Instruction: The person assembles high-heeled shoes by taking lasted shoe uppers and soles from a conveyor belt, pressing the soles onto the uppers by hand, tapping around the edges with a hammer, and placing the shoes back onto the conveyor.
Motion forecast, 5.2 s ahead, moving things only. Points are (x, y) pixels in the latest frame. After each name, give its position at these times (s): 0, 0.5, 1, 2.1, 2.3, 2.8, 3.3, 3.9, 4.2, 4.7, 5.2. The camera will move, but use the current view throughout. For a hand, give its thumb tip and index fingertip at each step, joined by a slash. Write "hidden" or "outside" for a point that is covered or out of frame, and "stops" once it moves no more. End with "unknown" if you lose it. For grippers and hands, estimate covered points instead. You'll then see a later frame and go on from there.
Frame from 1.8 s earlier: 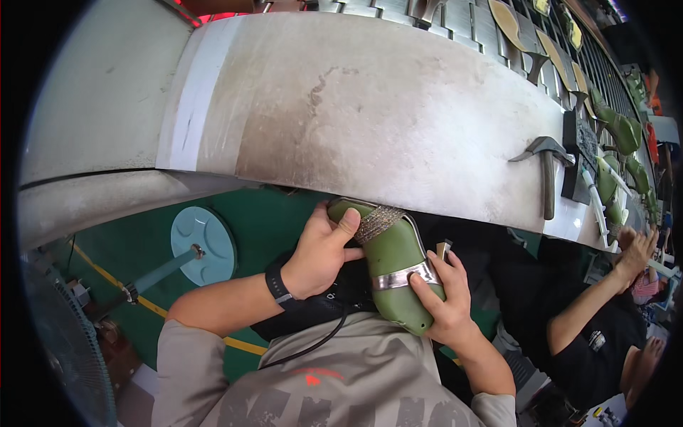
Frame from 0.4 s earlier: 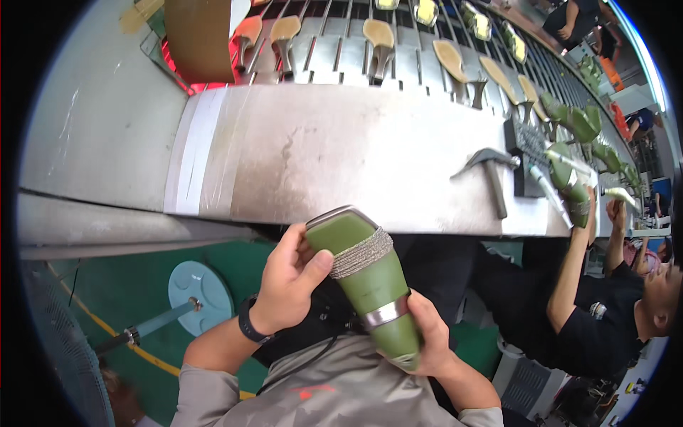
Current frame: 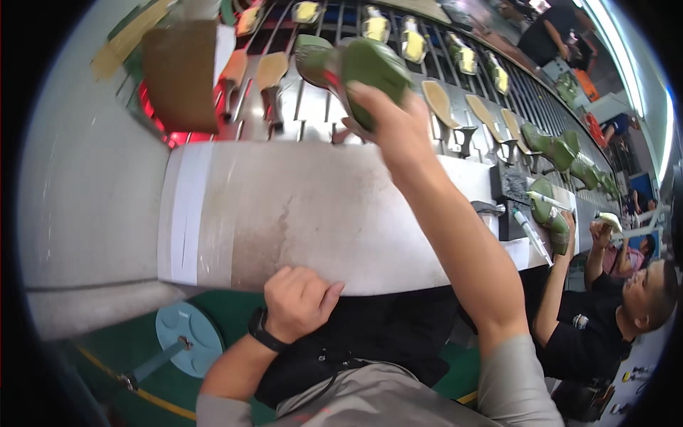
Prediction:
green lasted shoe with heeled sole: (357, 75) (328, 75) stops
green lasted upper with glitter strap: (498, 75) (498, 75) (498, 75) (504, 75) (365, 210) (241, 204) (253, 228) (262, 213) (319, 225) (360, 268) (342, 306)
tan sole with silver heel: (514, 130) (514, 130) (515, 123) (544, 97) (457, 211) (373, 181) (351, 185) (401, 276) (399, 298) (377, 365) (371, 384)
left hand: (335, 281)/(323, 288) (320, 276)/(314, 278) (336, 236)/(328, 236) (345, 228)/(341, 191) (359, 261)/(380, 251) (216, 189)/(232, 170) (207, 211)/(249, 190) (219, 228)/(249, 163) (289, 265)/(320, 169) (377, 333)/(391, 263) outside/(396, 312)
right hand: (355, 88)/(354, 80) (428, 83)/(436, 67) (519, 134)/(522, 132) (523, 90)/(528, 97) (435, 226)/(413, 212) (403, 146)/(415, 138) (366, 167)/(360, 203) (440, 335)/(434, 316) (398, 315)/(391, 301) (381, 369)/(347, 371) (383, 384)/(346, 382)

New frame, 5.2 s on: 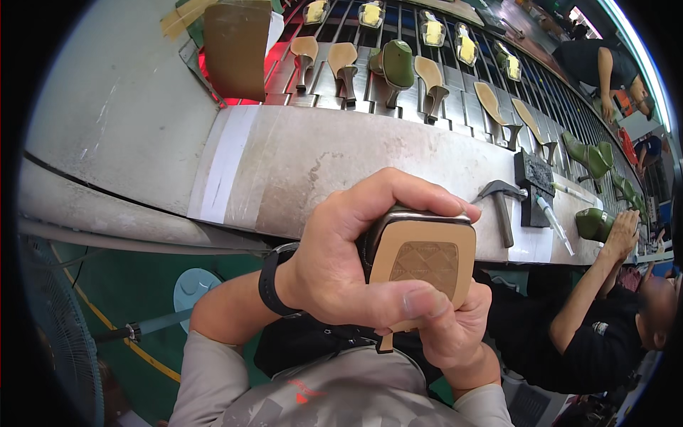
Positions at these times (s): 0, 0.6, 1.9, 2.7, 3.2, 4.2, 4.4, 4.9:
green lasted upper with glitter strap: (400, 219) (415, 239) (419, 184) (353, 245) (352, 245) (385, 219) (373, 214) (367, 215)
tan sole with silver heel: (419, 278) (413, 297) (461, 195) (329, 293) (333, 292) (397, 256) (387, 251) (379, 249)
left hand: (427, 309)/(447, 201) (413, 235)/(435, 227) (453, 210)/(449, 129) (339, 331)/(349, 228) (350, 332)/(360, 233) (376, 156)/(404, 181) (352, 148)/(394, 183) (350, 155)/(391, 186)
right hand: (427, 292)/(391, 297) (406, 306)/(382, 316) (461, 212)/(434, 210) (374, 288)/(389, 283) (388, 283)/(399, 273) (407, 252)/(410, 214) (404, 262)/(406, 244) (394, 248)/(397, 228)

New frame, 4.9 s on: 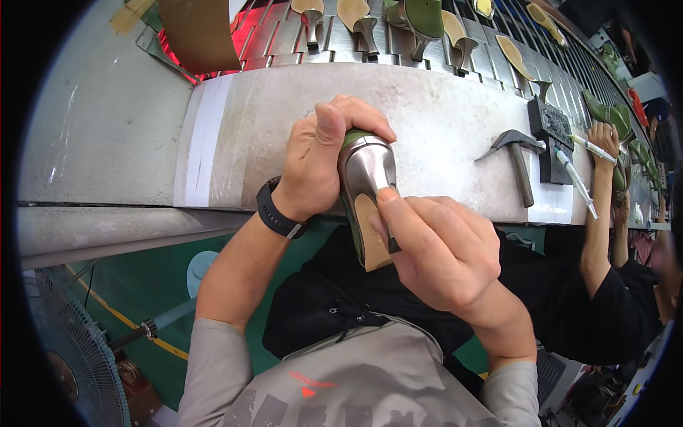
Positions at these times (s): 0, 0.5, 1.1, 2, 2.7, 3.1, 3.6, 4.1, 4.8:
green lasted upper with glitter strap: (354, 176) (372, 171) (383, 172) (386, 175) (387, 177) (385, 179) (380, 153) (396, 145) (397, 147)
tan sole with silver heel: (372, 217) (398, 174) (412, 174) (414, 177) (416, 176) (412, 170) (380, 182) (389, 181) (393, 179)
left hand: (320, 104)/(384, 138) (399, 65)/(413, 81) (417, 70)/(418, 86) (407, 56)/(416, 76) (407, 57)/(415, 76) (422, 65)/(414, 82) (370, 196)/(337, 126) (372, 210)/(380, 151) (375, 174)/(370, 158)
right hand: (393, 214)/(391, 189) (403, 126)/(413, 107) (382, 120)/(415, 137) (391, 137)/(412, 137) (392, 139)/(431, 151) (390, 174)/(413, 152) (396, 189)/(415, 135) (403, 166)/(413, 134) (412, 168)/(422, 150)

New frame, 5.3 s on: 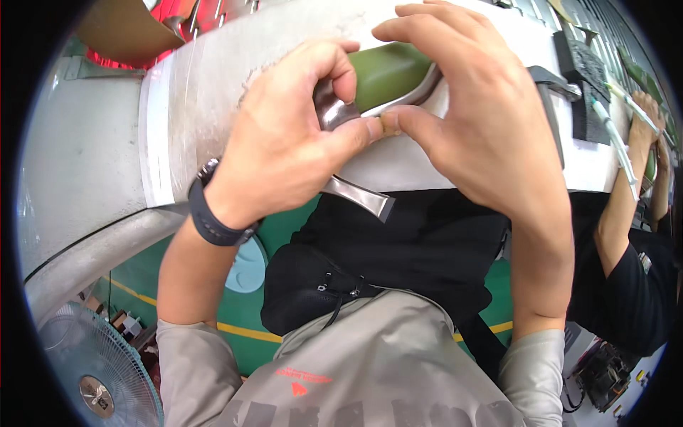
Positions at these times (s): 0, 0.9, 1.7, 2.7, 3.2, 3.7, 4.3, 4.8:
green lasted upper with glitter strap: (374, 80) (391, 90) (397, 93) (402, 90) (403, 97) (441, 7) (266, 178) (275, 136)
tan sole with silver heel: (384, 123) (423, 117) (414, 130) (435, 109) (428, 112) (501, 52) (397, 291) (328, 119)
dark cobbler's hammer: (545, 91) (580, 190) (414, 239) (546, 89) (550, 98) (628, 164) hidden (444, 265)
left hand: (368, 123)/(336, 96) (404, 125)/(403, 16) (392, 68)/(410, 30) (417, 136)/(425, 11) (407, 138)/(420, 17) unknown
right hand: (394, 103)/(406, 62) (540, 217)/(558, 132) (347, 211)/(348, 172) (501, 90)/(500, 50) (497, 107)/(487, 72) (594, 155)/(607, 78) unknown

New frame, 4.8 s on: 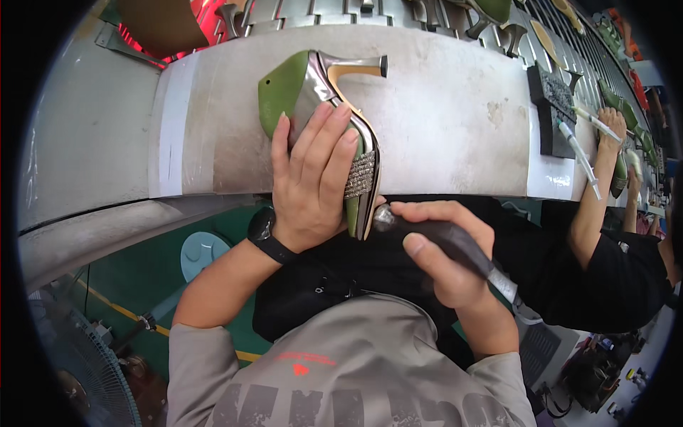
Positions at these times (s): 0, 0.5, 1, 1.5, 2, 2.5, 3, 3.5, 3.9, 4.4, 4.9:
green lasted upper with glitter strap: (320, 133) (318, 142) (320, 142) (316, 145) (321, 141) (327, 138) (324, 144) (331, 138) (328, 137) (272, 60) (367, 193)
tan sole with silver heel: (365, 126) (361, 136) (365, 134) (359, 137) (365, 139) (372, 140) (381, 159) (374, 130) (371, 121) (265, 96) (335, 154)
dark cobbler's hammer: (448, 241) (479, 151) (456, 234) (453, 272) (464, 140) (440, 63) (429, 84) (516, 150) (516, 189) (479, 101) (479, 101)
left hand: (380, 188)/(352, 126) (381, 188)/(352, 138) (352, 167)/(353, 142) (383, 197)/(348, 137) (360, 172)/(358, 144) (364, 175)/(364, 146) (374, 190)/(373, 168) (395, 194)/(370, 139) (399, 196)/(370, 131) (159, 123)/(205, 45) (240, 101)/(350, 78)
right hand: (407, 239)/(406, 210) (453, 143)/(437, 112) (400, 230)/(399, 194) (404, 268)/(404, 237) (425, 138)/(409, 119) (454, 1)/(425, 17) (414, 16)/(397, 42) (557, 107)/(507, 99) (572, 166)/(519, 141) (477, 172)/(483, 129) (395, 296)/(428, 224)

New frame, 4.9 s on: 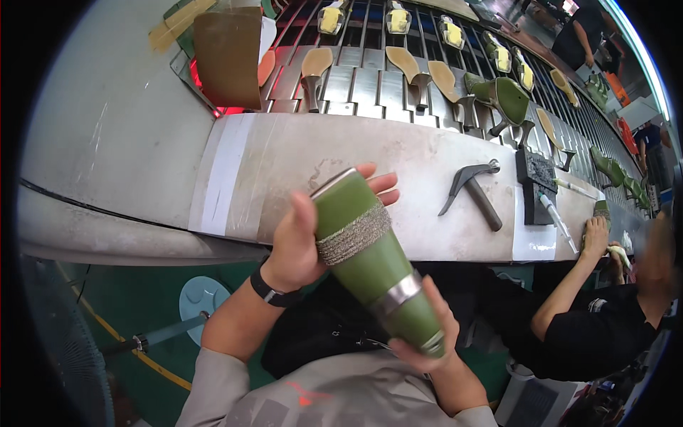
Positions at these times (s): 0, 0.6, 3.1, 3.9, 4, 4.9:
green lasted upper with glitter strap: (371, 256) (389, 318) (375, 78) (375, 78) (375, 78) hidden
tan sole with silver heel: (350, 223) (408, 285) (385, 109) (385, 109) (385, 109) hidden
tan sole with silver heel: (549, 128) (549, 128) (549, 128) (495, 65) (494, 64) (406, 111)
green lasted upper with glitter strap: (498, 53) (498, 53) (498, 53) (497, 45) (498, 45) (307, 126)
left hand: (298, 175)/(368, 167) (384, 323)/(408, 242) (374, 219)/(373, 227) (351, 210)/(345, 202) (351, 209)/(344, 202) (329, 180)/(309, 153)
right hand: (389, 339)/(418, 280) (394, 351)/(409, 347) (565, 72)/(570, 67) (498, 66)/(518, 56) (494, 65)/(517, 54) (387, 122)/(375, 119)

